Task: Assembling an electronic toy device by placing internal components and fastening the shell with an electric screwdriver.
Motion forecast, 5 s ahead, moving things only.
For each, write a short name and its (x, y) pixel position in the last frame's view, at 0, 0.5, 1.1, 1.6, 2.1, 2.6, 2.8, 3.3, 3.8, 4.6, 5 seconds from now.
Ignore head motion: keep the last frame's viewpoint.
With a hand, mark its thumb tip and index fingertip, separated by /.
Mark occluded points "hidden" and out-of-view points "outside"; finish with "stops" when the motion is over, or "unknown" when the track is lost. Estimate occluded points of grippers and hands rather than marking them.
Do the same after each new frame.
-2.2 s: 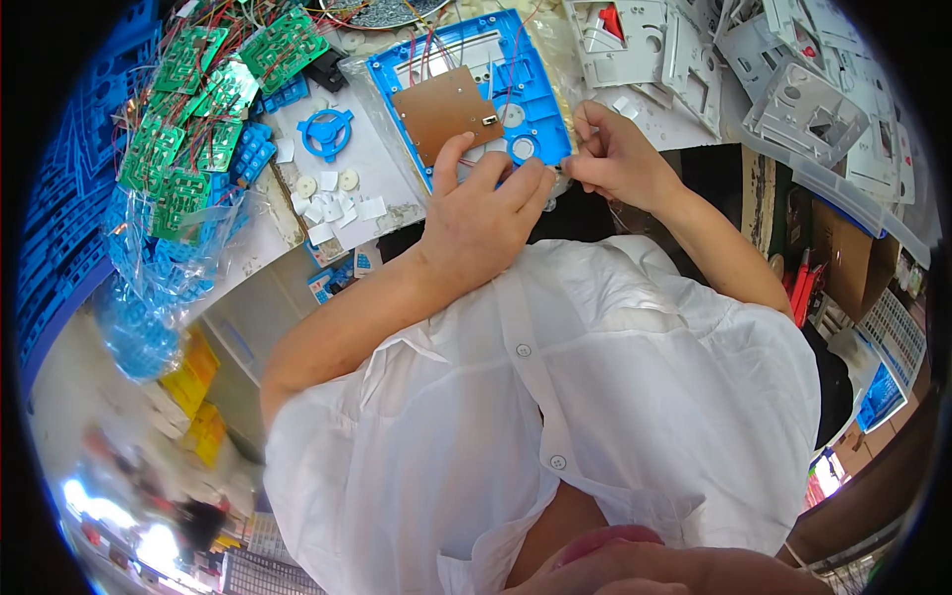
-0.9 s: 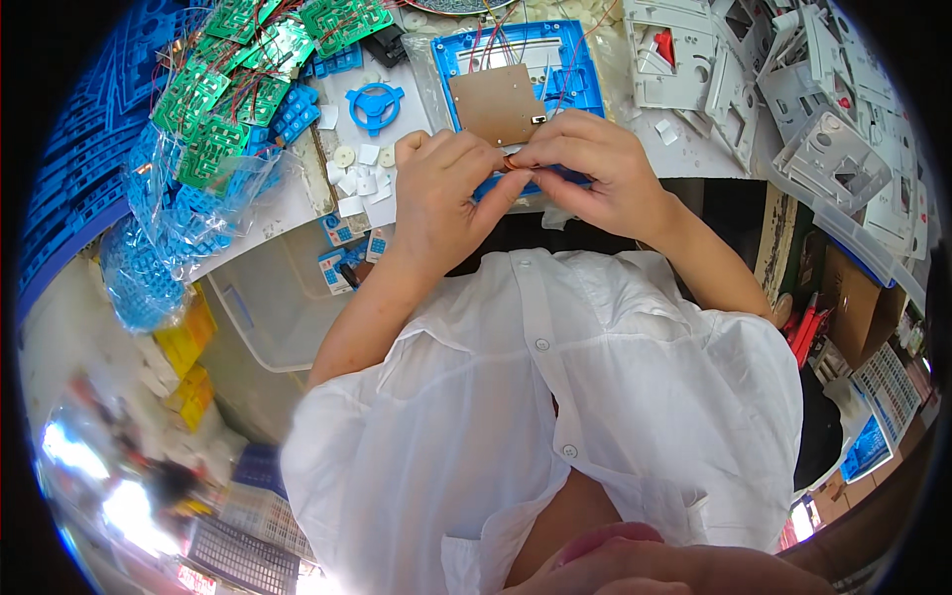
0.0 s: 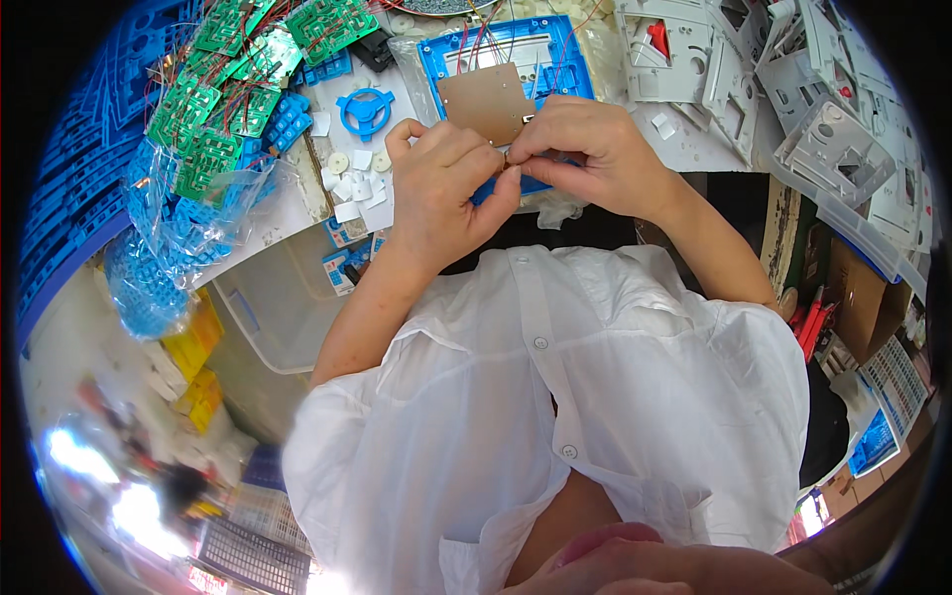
left hand: (510, 171)/(500, 174) (488, 175)/(497, 167) (504, 174)/(496, 170) (503, 169)/(495, 165) (496, 168)/(492, 163) (497, 171)/(492, 166) (497, 172)/(491, 169) (501, 176)/(493, 171) (496, 168)/(490, 167) (481, 152)/(485, 145) (483, 157)/(487, 150)

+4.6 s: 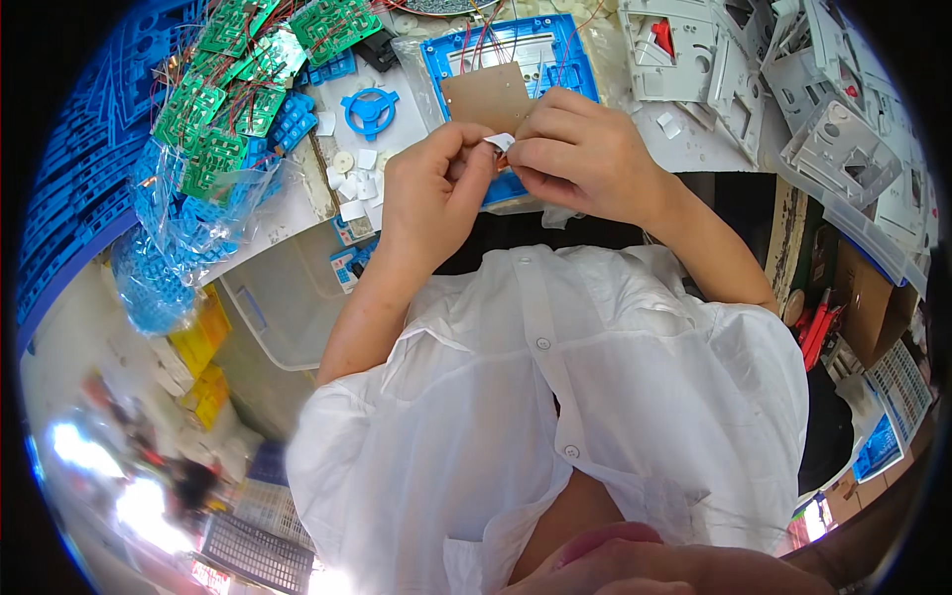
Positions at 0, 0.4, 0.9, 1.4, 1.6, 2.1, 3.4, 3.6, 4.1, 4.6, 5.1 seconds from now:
copper foil square: (498, 155) (495, 154) (498, 159) (491, 173) (497, 176) (488, 171) (497, 158) (496, 158) (493, 156) stops
white backing paper square: (500, 141) (494, 136) (502, 139) (501, 155) (506, 157) (496, 154) (542, 189) (539, 189) (536, 190) (522, 217) (561, 194)
left hand: (485, 152)/(489, 145) (487, 157)/(491, 149) (486, 170)/(500, 149) (458, 197)/(491, 163) (448, 210)/(446, 160) (472, 208)/(484, 181) (489, 211)/(499, 169) (486, 212)/(500, 167) (480, 216)/(499, 168) (471, 219)/(490, 170) (434, 120)/(441, 110)
right hand: (522, 167)/(524, 162) (519, 170)/(513, 158) (506, 151)/(505, 139) (506, 161)/(503, 149) (508, 167)/(507, 153) (495, 165)/(507, 147) (547, 192)/(541, 181) (549, 194)/(544, 183) (554, 203)/(558, 189) (541, 226)/(553, 216) (571, 196)/(569, 176)

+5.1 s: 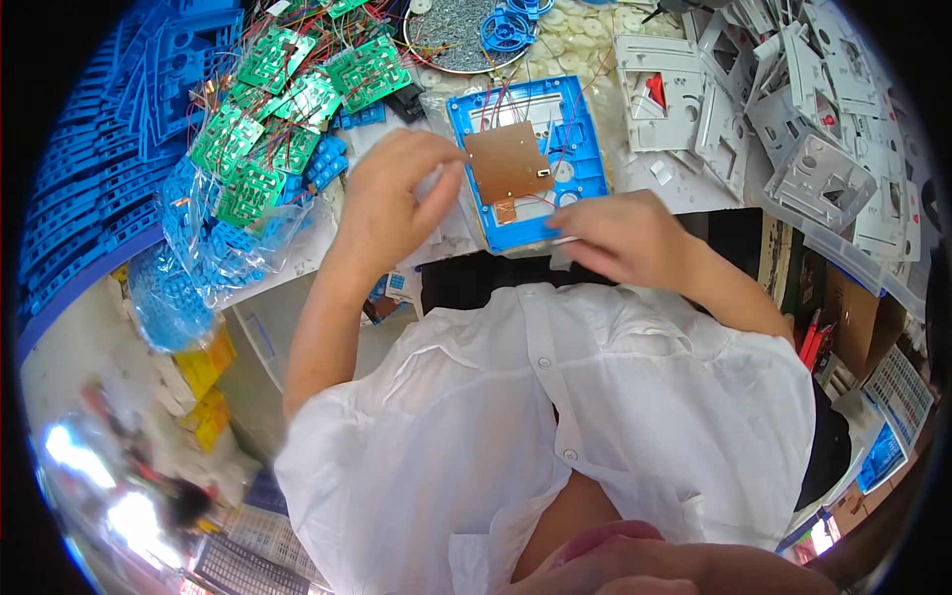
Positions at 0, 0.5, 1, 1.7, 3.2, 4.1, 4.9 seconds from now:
white backing paper square: (565, 239) (640, 108) hidden hidden hidden hidden hidden
left hand: (458, 173)/(464, 164) (523, 183)/(525, 167) (546, 134)/(529, 131) (544, 200)/(553, 188) (535, 195)/(551, 168) (483, 96)/(471, 91) (518, 210)/(535, 148)
right hand: (574, 241)/(573, 224) (621, 129)/(598, 95) (614, 191)/(610, 177) (592, 164)/(587, 144) (512, 109)/(519, 99) (533, 106)/(538, 94) (526, 79)/(503, 64)

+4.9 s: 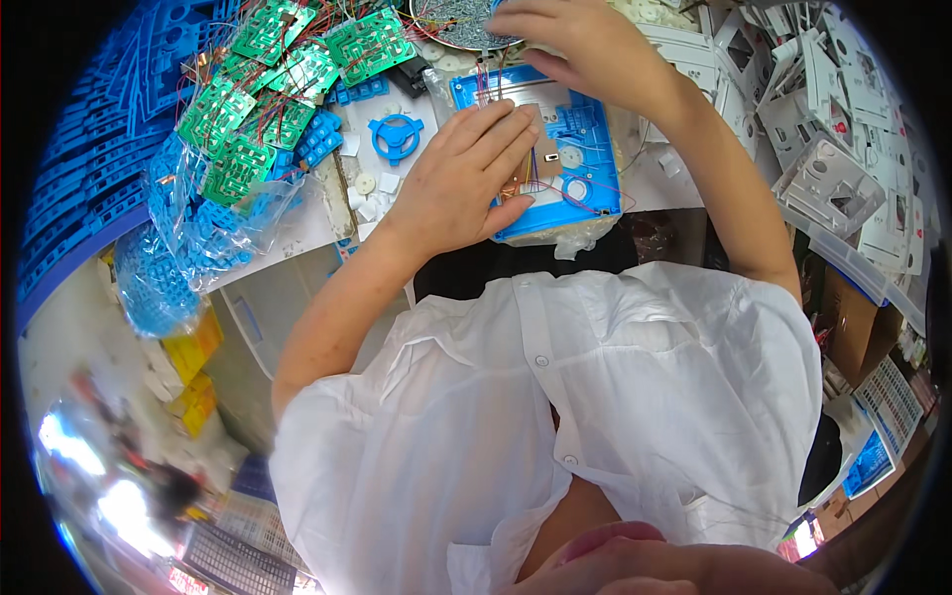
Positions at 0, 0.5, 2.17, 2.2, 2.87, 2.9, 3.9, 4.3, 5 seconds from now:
left hand: (520, 195)/(541, 131) (524, 180)/(531, 135) (521, 102)/(523, 93) (521, 103)/(523, 95) (523, 104)/(520, 99) (524, 104)/(521, 99) (525, 103)/(521, 96) (539, 96)/(526, 98) (538, 114)/(525, 112)
right hand: (535, 59)/(513, 42) (585, 94)/(576, 85) (561, 98)/(559, 89) (558, 102)/(554, 93) (564, 123)/(557, 110) (563, 120)/(558, 107) (565, 130)/(555, 115) (570, 147)/(560, 125) (568, 146)/(558, 127)

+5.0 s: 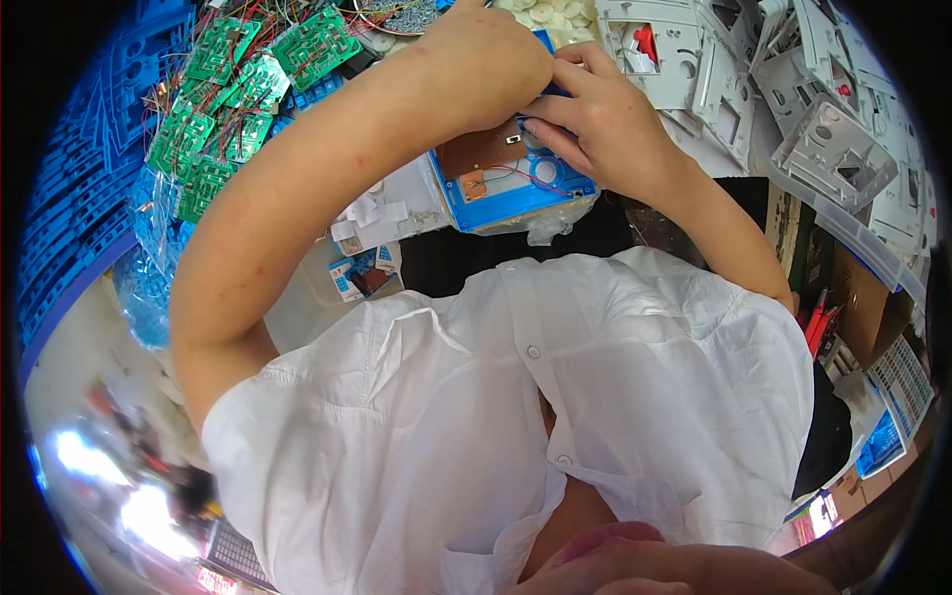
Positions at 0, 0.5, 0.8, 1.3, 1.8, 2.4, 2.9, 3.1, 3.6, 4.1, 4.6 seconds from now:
left hand: (502, 92)/(489, 91) (506, 77)/(500, 70) (500, 65)/(490, 60) (488, 75)/(482, 71) (492, 76)/(490, 71) (493, 73)/(482, 69) (474, 84)/(466, 78) (477, 84)/(470, 78) (481, 85)/(472, 84) (473, 103)/(474, 86) (411, 140)/(394, 117)
right hand: (537, 122)/(524, 103) (539, 127)/(520, 101) (539, 131)/(525, 108) (539, 133)/(522, 105) (540, 131)/(524, 106) (540, 134)/(520, 101) (538, 136)/(519, 107) (543, 137)/(514, 104) (540, 133)/(509, 98) (539, 132)/(515, 104) (505, 93)/(491, 66)

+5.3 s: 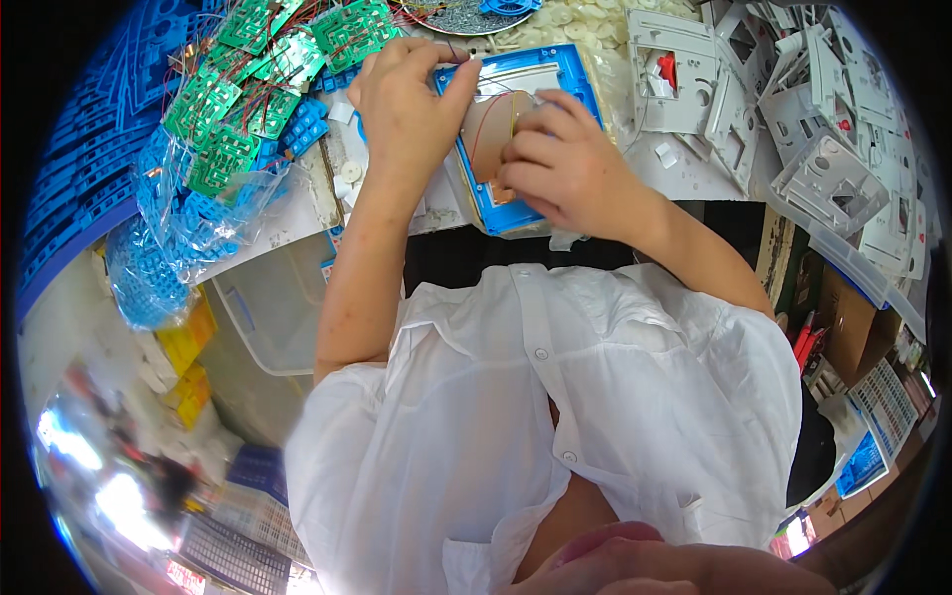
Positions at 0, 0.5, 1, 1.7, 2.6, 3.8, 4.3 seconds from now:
black plastic module: hidden hidden hidden hidden hidden (511, 115) (536, 116)
left hand: (471, 70)/(458, 59) (475, 100)/(476, 93) (467, 171)/(461, 140) (488, 98)/(483, 92) (478, 120)/(478, 110) (451, 110)/(446, 99) (467, 119)/(466, 106)
right hand: (522, 189)/(511, 180) (545, 122)/(538, 99) (515, 85)/(498, 68) (535, 120)/(517, 78) outside (523, 141)/(499, 90) (530, 151)/(508, 70)

